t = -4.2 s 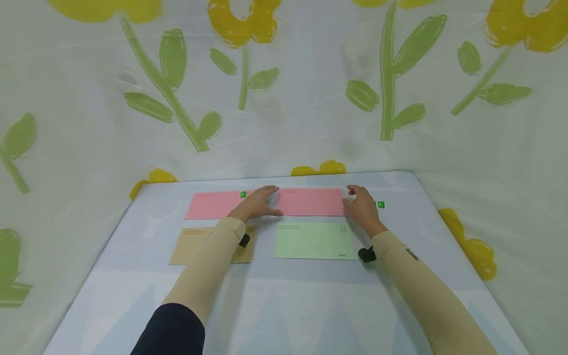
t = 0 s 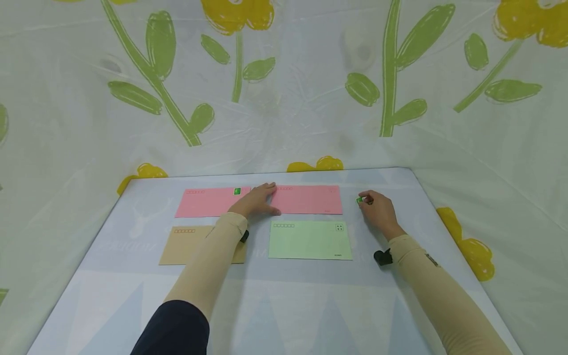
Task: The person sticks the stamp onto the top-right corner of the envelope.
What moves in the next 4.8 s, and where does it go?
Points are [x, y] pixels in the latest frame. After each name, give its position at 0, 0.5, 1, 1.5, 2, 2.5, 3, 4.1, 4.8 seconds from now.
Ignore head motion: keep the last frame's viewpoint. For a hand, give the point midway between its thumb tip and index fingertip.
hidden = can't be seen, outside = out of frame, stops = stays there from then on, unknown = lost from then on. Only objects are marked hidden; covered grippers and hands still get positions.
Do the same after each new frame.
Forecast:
green postage stamp: [359, 200] [357, 199] [353, 197] [344, 196] [337, 192] [329, 189] stops
right hand: [360, 200] [359, 199] [352, 196] [345, 194] [338, 192] [330, 188] [326, 187] stops

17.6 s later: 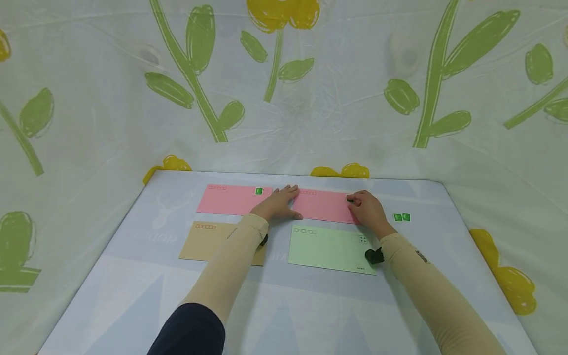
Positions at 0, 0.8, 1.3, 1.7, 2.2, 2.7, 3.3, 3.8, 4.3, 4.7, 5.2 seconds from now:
right hand: [347, 202] [347, 203] [347, 202] [347, 202] [347, 202] [347, 202] [349, 201] [352, 199] [356, 202] [363, 203] [375, 205]

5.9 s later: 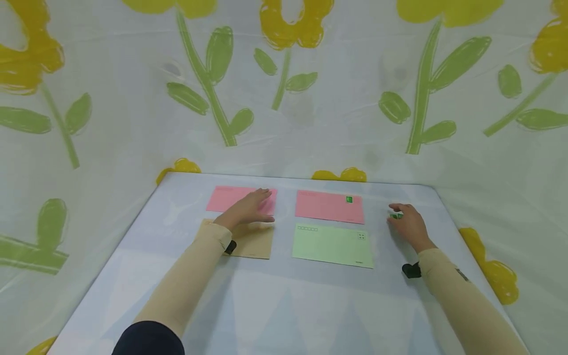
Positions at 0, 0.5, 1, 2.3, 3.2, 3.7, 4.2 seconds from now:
green postage stamp: [396, 215] [396, 215] [391, 215] [382, 216] [362, 214] [346, 214] [334, 212]
left hand: [270, 207] [247, 215] [225, 221] [202, 234] stops
right hand: [389, 213] [393, 217] [392, 218] [386, 214] [365, 212] [349, 211] [337, 209]

